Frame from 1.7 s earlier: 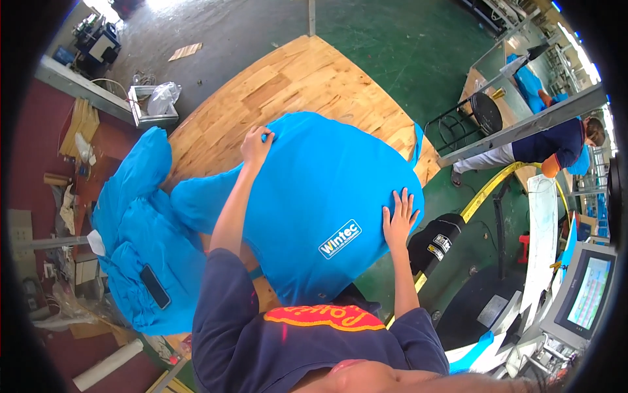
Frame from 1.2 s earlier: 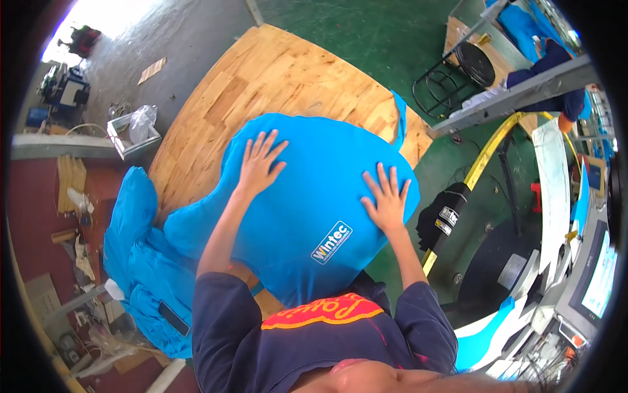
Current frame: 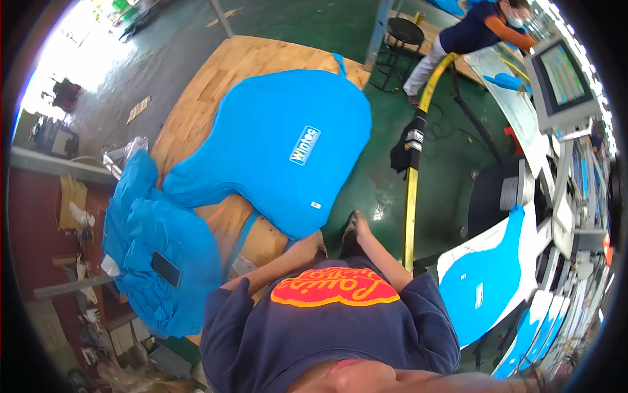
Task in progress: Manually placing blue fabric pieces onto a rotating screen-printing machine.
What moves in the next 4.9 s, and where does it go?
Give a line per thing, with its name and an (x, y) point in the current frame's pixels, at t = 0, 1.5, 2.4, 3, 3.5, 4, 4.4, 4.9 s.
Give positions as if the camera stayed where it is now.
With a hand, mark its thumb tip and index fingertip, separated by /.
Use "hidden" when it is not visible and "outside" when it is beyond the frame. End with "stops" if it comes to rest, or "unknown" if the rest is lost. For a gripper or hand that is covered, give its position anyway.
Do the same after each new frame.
blue Wintec fabric piece: (481, 278) (489, 281) (502, 294) (487, 300) (450, 268) (285, 233) (237, 155) (260, 147)
left hand: (312, 251)/(316, 242) (483, 217)/(481, 216) (508, 256)/(496, 254) (489, 286)/(480, 295) (361, 237)/(401, 224) (168, 260)/(174, 229) (146, 217)/(150, 195) (177, 200)/(177, 201)
right hand: (359, 214)/(355, 214) (459, 301)/(470, 303) (468, 304)/(475, 307) (497, 331)/(499, 335) (553, 248)/(561, 243) (479, 82)/(473, 70) (330, 49)/(334, 49) (263, 96)/(266, 91)

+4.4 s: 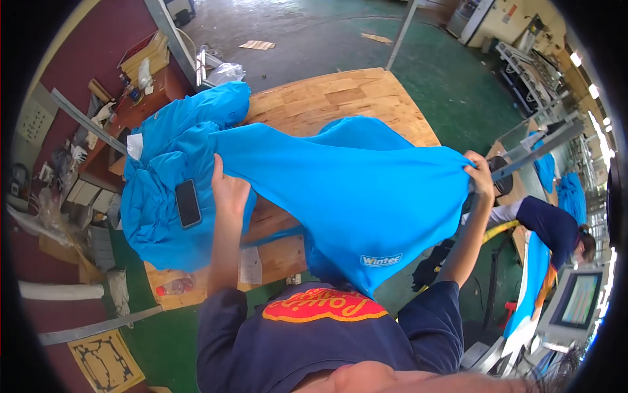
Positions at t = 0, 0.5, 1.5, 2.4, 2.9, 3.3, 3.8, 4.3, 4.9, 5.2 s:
blue Wintec fabric piece: (358, 196) (335, 203) (328, 200) (355, 195) (352, 194) (352, 205) (361, 203) (356, 207) (353, 200) (358, 195)
left hand: (217, 154)/(237, 140) (238, 155)/(237, 155) (232, 144)/(233, 139) (360, 265)/(362, 261) (345, 280)/(344, 281) (371, 132)/(373, 129) (366, 111)/(365, 110) (362, 114)/(361, 111) (323, 230)/(328, 226) (330, 255)/(336, 247)
right hand: (462, 166)/(464, 167) (376, 144)/(381, 141) (378, 130)/(378, 128) (434, 209)/(438, 210) (446, 182)/(448, 185) (433, 202)/(436, 207) (451, 217)/(453, 218) (442, 204)/(445, 207) (431, 244)/(431, 246) (446, 246)/(447, 247)

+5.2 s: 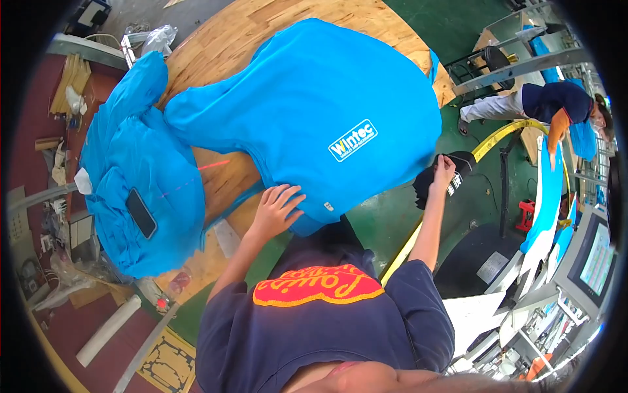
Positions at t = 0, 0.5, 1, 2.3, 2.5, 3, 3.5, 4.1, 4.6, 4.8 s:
blue Wintec fabric piece: (324, 113) (317, 116) (311, 114) (318, 117) (315, 117) (323, 99) stops
blue Wintec fabric piece: hidden hidden hidden hidden hidden (447, 341) (447, 341) (466, 348) (453, 356) (452, 358)
left hand: (299, 207)/(302, 197) (298, 227)/(300, 225) (181, 111)/(179, 106) (197, 116)/(194, 103) (171, 119)/(163, 111) (322, 223)/(336, 209) (316, 257)/(322, 254) (436, 224)/(436, 220) (487, 274)/(474, 276) (491, 281)/(487, 276)
right hand: (443, 156)/(444, 158) (314, 231)/(314, 226) (312, 234)/(309, 228) (340, 81)/(336, 62) (395, 70)/(404, 57) (388, 120)/(399, 104) (360, 236)/(363, 229) (407, 331)/(415, 332) (404, 324)/(413, 329) (404, 324)/(412, 328)

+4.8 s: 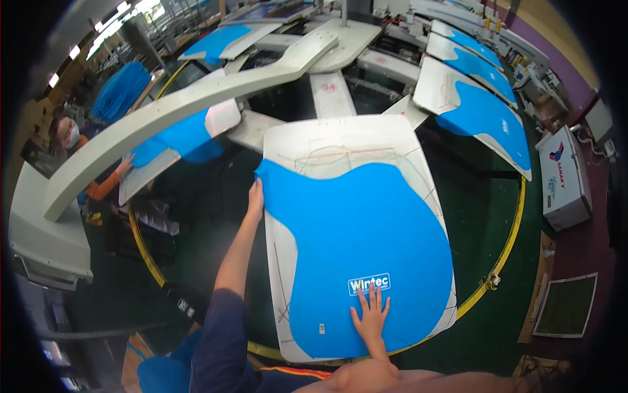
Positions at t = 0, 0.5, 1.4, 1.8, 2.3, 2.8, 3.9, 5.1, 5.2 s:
blue Wintec fabric piece: (368, 251) (364, 336) hidden hidden hidden outside hidden outside outside
left hand: (261, 178)/(266, 177) (340, 356)/(359, 347) outside unknown
right hand: (354, 310)/(361, 291) (406, 276)/(418, 263) (294, 359)/(288, 352) (149, 391)/(141, 387) outside outside unknown

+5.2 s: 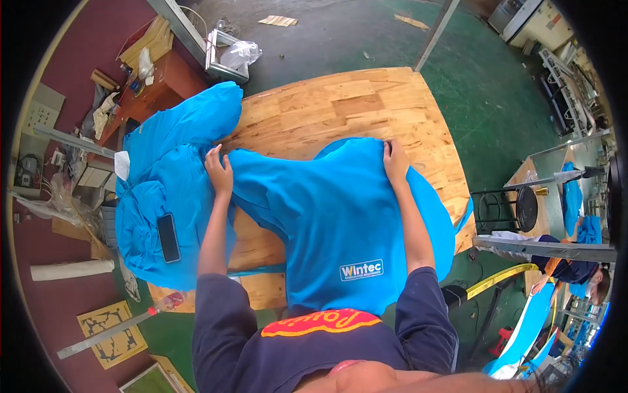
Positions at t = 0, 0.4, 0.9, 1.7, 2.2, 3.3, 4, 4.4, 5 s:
blue Wintec fabric piece: (339, 216) (353, 227) (350, 223) (356, 219) (352, 221) (354, 220) (369, 234) (365, 232) (351, 225)
left hand: (225, 154)/(222, 147) (297, 292)/(289, 286) (300, 299)/(293, 297) (290, 288)/(287, 289) (305, 300)/(297, 290) (384, 214)/(384, 212) (411, 167)/(410, 164) (381, 169)/(383, 162) (272, 191)/(270, 174)
right hand: (387, 143)/(389, 141) (440, 242)/(444, 241) (436, 267)/(442, 267) (448, 260)/(448, 259) (443, 262)/(443, 261) (434, 278)/(433, 280) (436, 281)/(438, 281) (440, 278)/(442, 279) (377, 268)/(394, 253)

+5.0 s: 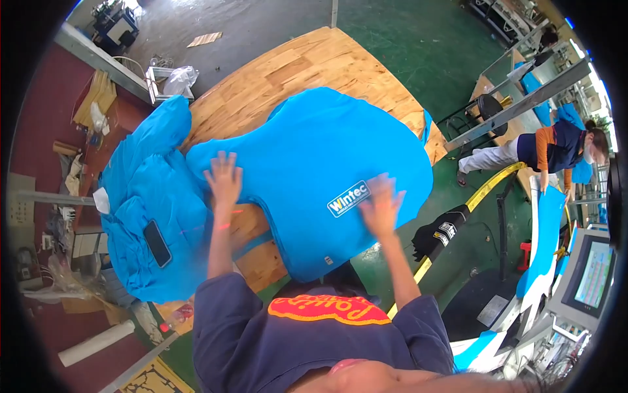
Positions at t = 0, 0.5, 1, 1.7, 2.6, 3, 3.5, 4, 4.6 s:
blue Wintec fabric piece: (324, 177) (332, 166) (329, 168) (353, 141) stops
blue Wintec fabric piece: (474, 352) (474, 352) (474, 352) (474, 352) (474, 352) (441, 387) outside outside outside
left hand: (240, 169)/(233, 154) (215, 167)/(205, 168) (203, 160)/(196, 154) (343, 125)/(347, 114) (445, 319)/(449, 318) (485, 324)/(473, 328) (433, 371)/(442, 378) (436, 383)/(428, 389) (354, 371)/(393, 375)
right hand: (363, 204)/(372, 182) (305, 291)/(301, 284) (320, 293)/(319, 288) (358, 317)/(358, 313) (407, 362)/(416, 363) (399, 360)/(407, 364) (411, 385)/(414, 386) outside outside

